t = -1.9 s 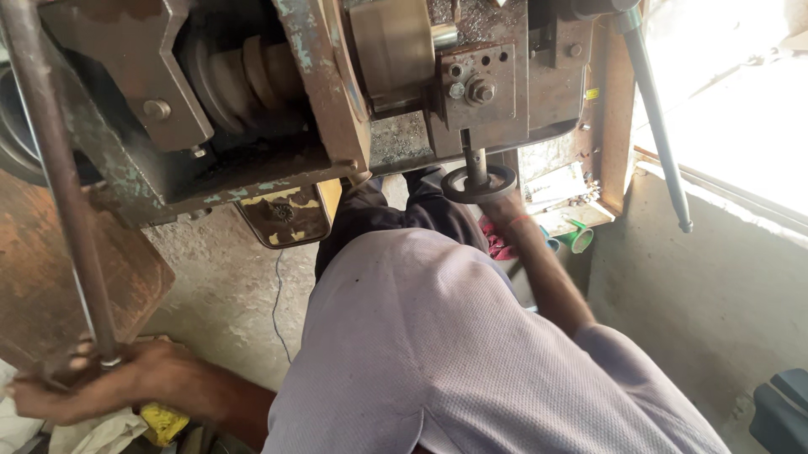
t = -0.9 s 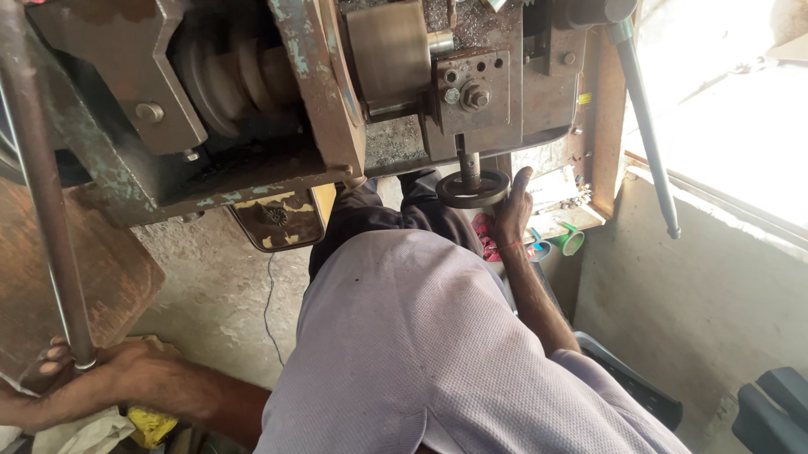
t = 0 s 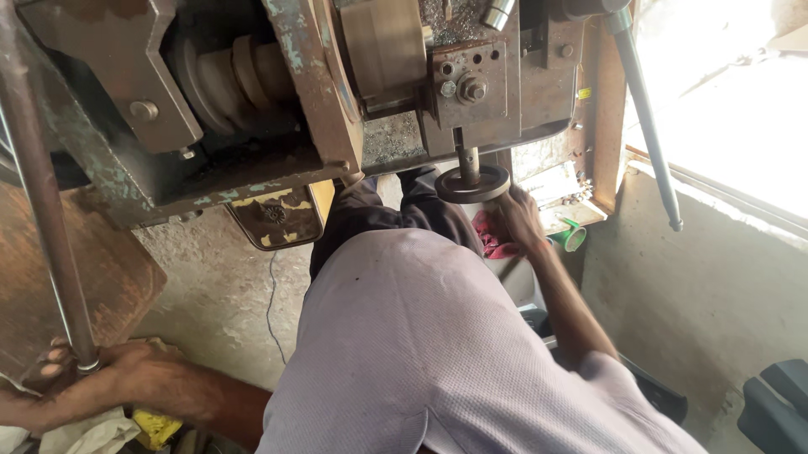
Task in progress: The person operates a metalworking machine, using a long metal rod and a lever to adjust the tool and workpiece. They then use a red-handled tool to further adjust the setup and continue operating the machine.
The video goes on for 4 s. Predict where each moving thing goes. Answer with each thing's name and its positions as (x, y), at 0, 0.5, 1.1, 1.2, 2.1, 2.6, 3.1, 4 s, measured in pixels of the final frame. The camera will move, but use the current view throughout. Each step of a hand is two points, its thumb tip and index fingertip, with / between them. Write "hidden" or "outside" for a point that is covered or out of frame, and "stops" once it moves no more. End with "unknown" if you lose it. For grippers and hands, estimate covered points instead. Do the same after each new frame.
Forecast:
right hand: (491, 199)/(480, 201) (457, 198)/(453, 189) (479, 191)/(467, 202) (511, 176)/(482, 185) (471, 192)/(460, 199) (452, 207)/(448, 209) (462, 205)/(454, 205) (531, 164)/(488, 180)

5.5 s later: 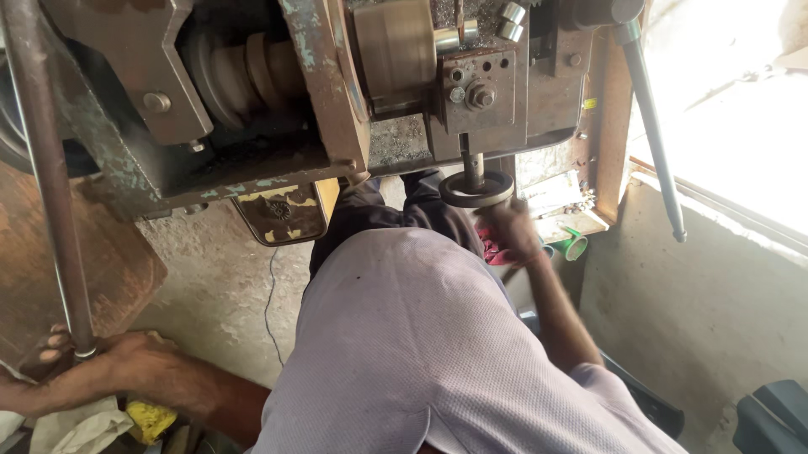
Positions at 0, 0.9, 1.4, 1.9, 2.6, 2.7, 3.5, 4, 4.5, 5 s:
long steel lever with knob end: (53, 174) (46, 175) (43, 175) (46, 172) (81, 171) (94, 177) (140, 205) (134, 203) (129, 219) (132, 211)
small metal ring: hidden hidden hidden hidden outside outside (496, 13) (540, 216) (517, 244) (486, 236)
left hand: (5, 389)/(18, 353) (5, 396)/(48, 369) (6, 398)/(49, 368) (1, 392)/(42, 367) (127, 344)/(145, 325) (144, 343)/(174, 321) (184, 344)/(215, 320) (182, 345)/(203, 312) (178, 351)/(208, 324) (174, 347)/(203, 320)
right hand: (489, 204)/(477, 206) (534, 166)/(488, 177) (536, 166)/(486, 170) (486, 203)/(477, 207) (527, 136)/(534, 136) (529, 77)/(536, 74) (530, 32)/(523, 18) (568, 204)/(540, 220) (551, 217)/(520, 250) (499, 235)/(484, 236)

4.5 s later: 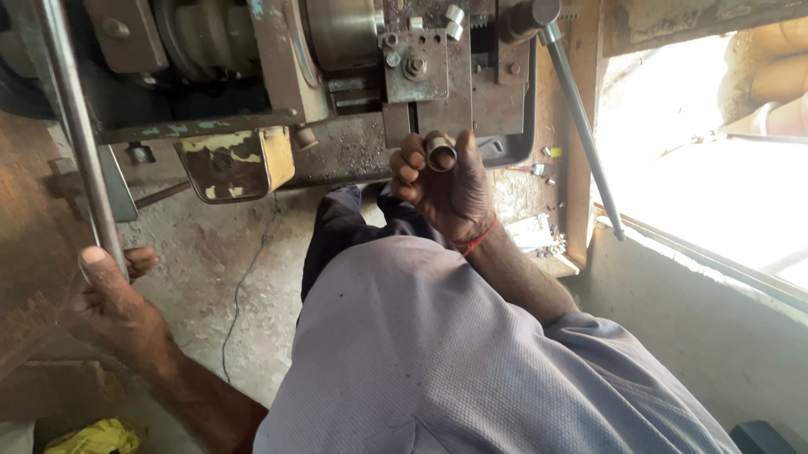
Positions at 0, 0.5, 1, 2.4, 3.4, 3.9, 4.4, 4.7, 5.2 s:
long steel lever with knob end: (78, 132) (85, 129) (157, 162) stops
small metal ring: (441, 155) (418, 162) (382, 212) (394, 189) (388, 184) (394, 167) (397, 145) (422, 122) (424, 151)
red-handled tool: hidden hidden hidden (483, 24) (483, 24) (503, 74) (525, 127) (538, 160) (499, 184)
left hand: (97, 266)/(140, 261) (94, 262)/(136, 257) (317, 243)/(295, 205) (396, 194)/(405, 179) (382, 173)/(391, 170) (390, 175)/(388, 147) (393, 151)/(390, 128) (418, 136)/(410, 100) (418, 168)/(412, 125)
right hand: (473, 134)/(448, 170) (432, 165)/(420, 172) (403, 210)/(383, 221) (528, 107)/(527, 106) (508, 12)/(508, 16) (501, 21)/(504, 21) (523, 37)/(522, 45) (550, 165)/(553, 161) (525, 203)/(531, 179)

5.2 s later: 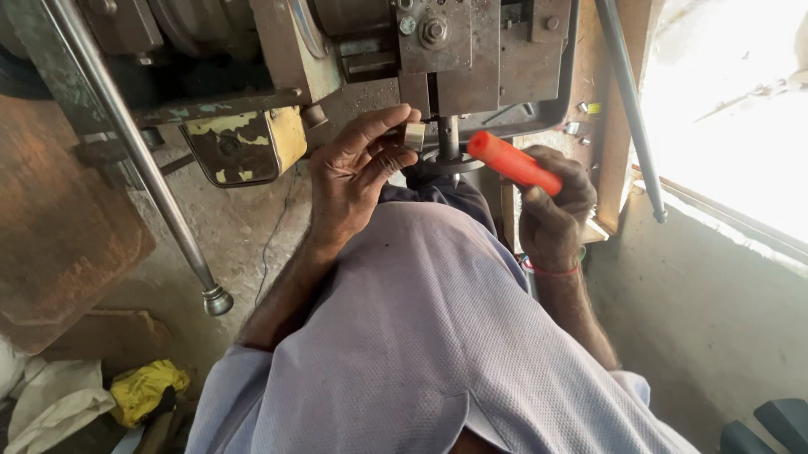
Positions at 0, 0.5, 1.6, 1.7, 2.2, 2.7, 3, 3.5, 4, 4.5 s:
small metal ring: (414, 136) (409, 158) (423, 193) (421, 200) (398, 198) (397, 190) (416, 192) (400, 180) (408, 181) (405, 191)
red-handled tool: (514, 163) (474, 161) (474, 186) (471, 193) (445, 198) (447, 193) (441, 172) (485, 171) (466, 178) (459, 189)
left hand: (409, 154)/(400, 106) (399, 170)/(403, 137) (429, 214)/(428, 174) (427, 220)/(428, 182) (400, 216)/(410, 187) (405, 204)/(407, 168) (424, 207)/(412, 166) (413, 181)/(347, 135) (416, 199)/(411, 158) (411, 203)/(421, 176)
right hand: (532, 195)/(542, 166) (478, 193)/(489, 166) (465, 217)/(466, 179) (460, 225)/(461, 183) (435, 222)/(434, 190) (429, 216)/(437, 181) (427, 208)/(437, 174) (466, 202)/(479, 167) (444, 204)/(450, 171) (440, 211)/(445, 182)

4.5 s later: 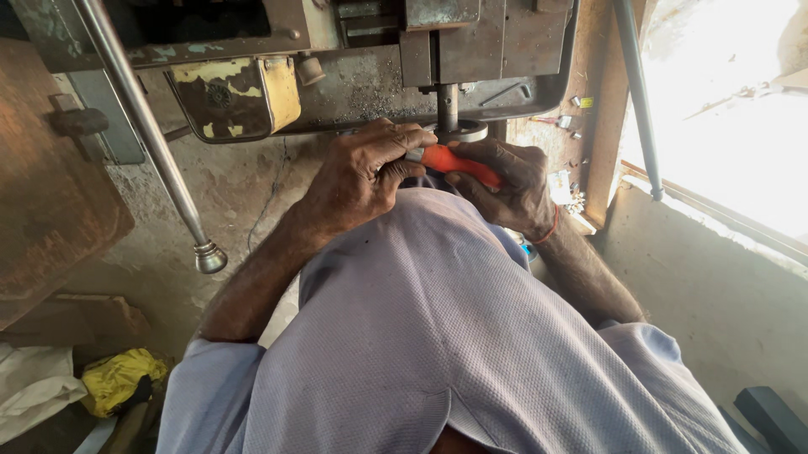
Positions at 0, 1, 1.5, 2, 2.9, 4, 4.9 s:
small metal ring: (414, 153) (407, 160) (417, 170) (412, 169) (369, 142) (395, 144) hidden
red-handled tool: (460, 165) (451, 176) (453, 179) (440, 177) (501, 133) (483, 93) (483, 93)
left hand: (419, 167)/(433, 136) (402, 167)/(425, 145) (427, 195)/(430, 156) (425, 192)/(421, 161) (379, 144)/(375, 138) (418, 168)/(364, 128) (386, 120)/(392, 143)
right hand: (449, 176)/(456, 145) (439, 186)/(447, 156) (448, 192)/(452, 161) (442, 192)/(448, 162) (506, 132)/(509, 123) (487, 170)/(489, 163) (489, 168)/(491, 163)

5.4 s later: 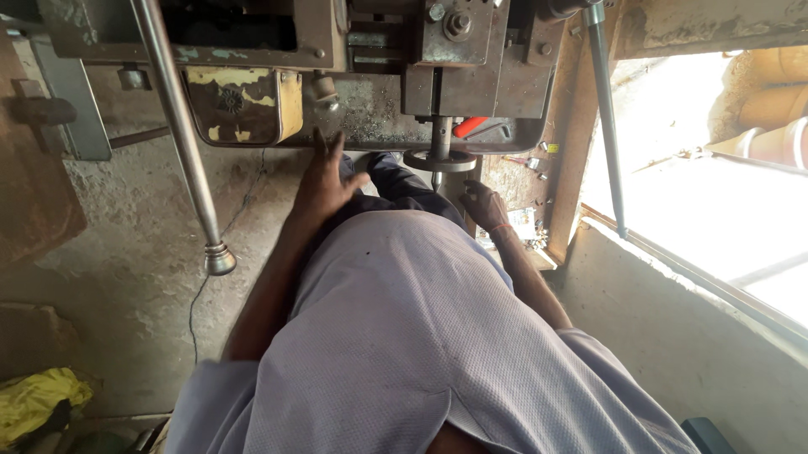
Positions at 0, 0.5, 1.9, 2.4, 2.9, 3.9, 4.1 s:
long steel lever with knob end: (177, 111) (177, 111) outside outside outside (173, 47) (184, 37)
grey feed lever with round hub: (606, 116) (606, 116) outside outside outside stops
left hand: (373, 171)/(337, 126) (401, 270)/(396, 188) (132, 145)/(107, 151) (178, 141)/(137, 156) (181, 163)/(152, 167) (212, 177)/(203, 161) (213, 176)/(204, 163)
right hand: (461, 196)/(465, 184) (497, 244)/(501, 234) outside unknown

